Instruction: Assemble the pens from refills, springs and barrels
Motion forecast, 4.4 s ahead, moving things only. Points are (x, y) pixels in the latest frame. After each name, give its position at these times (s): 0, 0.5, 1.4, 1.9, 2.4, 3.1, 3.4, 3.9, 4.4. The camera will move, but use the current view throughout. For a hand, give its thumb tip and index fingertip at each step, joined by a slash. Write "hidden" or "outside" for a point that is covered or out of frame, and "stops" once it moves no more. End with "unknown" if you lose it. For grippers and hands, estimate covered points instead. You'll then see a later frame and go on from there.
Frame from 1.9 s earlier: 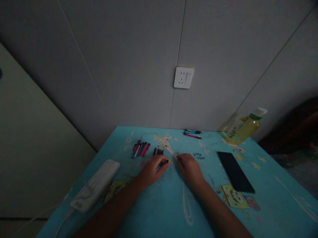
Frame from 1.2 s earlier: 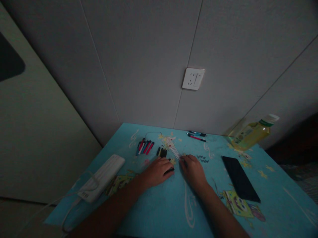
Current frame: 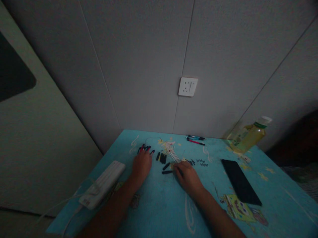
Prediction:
red pen barrel: (152, 153) (167, 162) (173, 167) (161, 159) (161, 160) (173, 162) (173, 163) (164, 154) (160, 154)
left hand: (151, 155)/(151, 154) (169, 165)/(170, 164) (172, 172)/(175, 168) (165, 160)/(167, 158) (165, 161)/(168, 157) (169, 167)/(174, 162) (169, 167)/(173, 163) (164, 159)/(166, 153) (160, 155)/(162, 158)
right hand: (177, 169)/(174, 168) (173, 172)/(170, 166) (175, 169)/(174, 167) (179, 149)/(177, 144) (178, 147)/(176, 147) (180, 167)/(175, 163) (180, 167)/(176, 161) (179, 167)/(179, 168) (179, 166)/(179, 168)

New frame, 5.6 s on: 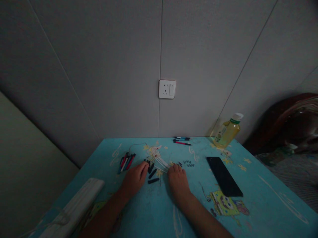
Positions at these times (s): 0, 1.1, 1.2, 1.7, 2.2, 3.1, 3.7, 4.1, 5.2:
red pen barrel: (146, 164) hidden hidden hidden hidden hidden hidden hidden (142, 172)
black pen grip section: (154, 180) (154, 180) (154, 180) (154, 180) (154, 180) (170, 164) (172, 161) (171, 160) (163, 165)
white pen refill: hidden (161, 166) (161, 166) (156, 176) (153, 168) (153, 166) (153, 167) (152, 167) (143, 163)
left hand: (148, 167)/(150, 168) (153, 171)/(152, 173) (153, 171)/(152, 173) (156, 179)/(153, 178) (150, 171)/(150, 174) (149, 169)/(151, 170) (151, 171)/(152, 173) (153, 171)/(154, 174) (152, 168)/(151, 168)
right hand: (173, 172)/(170, 171) (172, 163)/(167, 162) (172, 163)/(168, 162) (161, 174)/(159, 171) (160, 173)/(160, 169) (170, 167)/(168, 163) (172, 163)/(171, 160) (170, 163)/(168, 159) (162, 167)/(164, 162)

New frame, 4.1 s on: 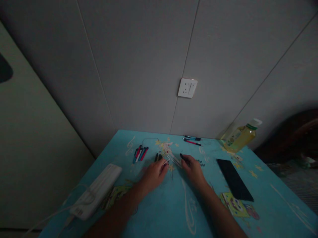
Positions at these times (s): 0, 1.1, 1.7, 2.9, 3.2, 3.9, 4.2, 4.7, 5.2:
red pen barrel: hidden (158, 165) (159, 164) hidden hidden hidden hidden (165, 173) hidden
black pen grip section: (183, 157) (177, 161) (173, 163) (178, 163) (176, 165) (177, 163) (174, 169) (172, 172) (169, 170)
white pen refill: (167, 161) (159, 156) (160, 157) (168, 165) (169, 165) (167, 166) hidden hidden hidden
left hand: (168, 165)/(168, 168) (168, 162)/(166, 162) (167, 162)/(166, 162) (166, 167)/(167, 169) (166, 168)/(165, 169) (165, 169)/(164, 172) (167, 173)/(172, 166) stops
right hand: (183, 160)/(180, 156) (178, 162)/(178, 158) (175, 166)/(178, 164) (180, 165)/(179, 161) (176, 167)/(175, 163) (177, 165)/(175, 162) (175, 172)/(172, 168) (172, 174)/(172, 172) (174, 173)/(172, 174)

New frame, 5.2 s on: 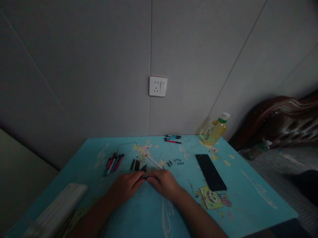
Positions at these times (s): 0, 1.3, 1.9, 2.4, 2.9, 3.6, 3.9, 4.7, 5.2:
red pen barrel: hidden (142, 172) (141, 167) (136, 163) (140, 162) (141, 162) (142, 163) (137, 168) (136, 166)
black pen grip section: (145, 177) (152, 170) (152, 169) (148, 166) (152, 162) (152, 162) (155, 162) (149, 171) (146, 174)
left hand: (142, 181)/(144, 177) (141, 175)/(142, 173) (133, 164)/(134, 163) (127, 161)/(128, 160) (130, 162)/(130, 160) (130, 162)/(130, 160) (134, 165)/(134, 159) (131, 164)/(133, 164) (131, 163)/(130, 160)
right hand: (149, 180)/(148, 181) (154, 172)/(151, 169) (155, 170)/(155, 181) (174, 158)/(173, 157) (166, 159)/(165, 158) (160, 163)/(160, 161) (161, 163)/(160, 163) (154, 172)/(154, 179) (149, 177)/(149, 181)

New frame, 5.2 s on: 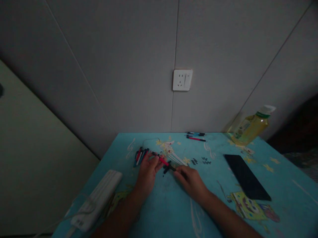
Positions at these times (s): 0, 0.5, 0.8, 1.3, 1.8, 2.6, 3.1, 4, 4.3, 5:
red pen barrel: (162, 160) (162, 163) (161, 167) (165, 175) (163, 173) (162, 173) (162, 168) (196, 138) stops
black pen grip section: (172, 169) (172, 170) (168, 178) (167, 190) (167, 188) (166, 186) (167, 178) (196, 146) (202, 140) (202, 140)
left hand: (158, 157)/(157, 154) (158, 158)/(159, 153) (158, 158)/(155, 148) (165, 163)/(163, 157) (162, 161)/(158, 155) (160, 161)/(157, 155) (158, 159)/(155, 150) (154, 158)/(158, 156) (153, 159)/(156, 159) (165, 169)/(168, 167)
right hand: (176, 173)/(176, 176) (175, 175)/(176, 184) (172, 181)/(169, 195) (169, 184)/(169, 195) (167, 189)/(170, 196) (167, 189)/(169, 197) (169, 182)/(168, 185) (205, 138)/(204, 137) (190, 156)/(187, 153) (172, 171)/(171, 169)

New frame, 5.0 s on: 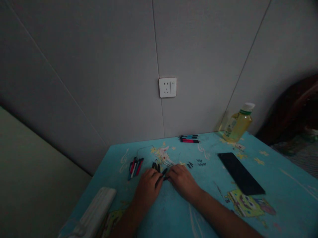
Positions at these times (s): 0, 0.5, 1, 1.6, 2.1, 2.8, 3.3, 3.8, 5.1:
black pen grip section: (164, 172) (163, 173) (160, 173) (163, 173) (164, 172) (168, 175) (169, 177) (168, 176) (164, 180)
left hand: (161, 178)/(165, 176) (161, 177)/(165, 171) (161, 176)/(163, 168) (162, 177)/(164, 171) (161, 176)/(163, 171) (165, 180)/(167, 174) (166, 180)/(168, 176) (164, 180)/(167, 176) (162, 177)/(165, 170)
right hand: (169, 179)/(168, 177) (173, 174)/(172, 171) (185, 167)/(181, 165) (187, 168)/(188, 169) (188, 170)/(189, 172) (176, 175)/(174, 176) (177, 174)/(173, 175) (176, 175)/(173, 175) (178, 172)/(179, 174)

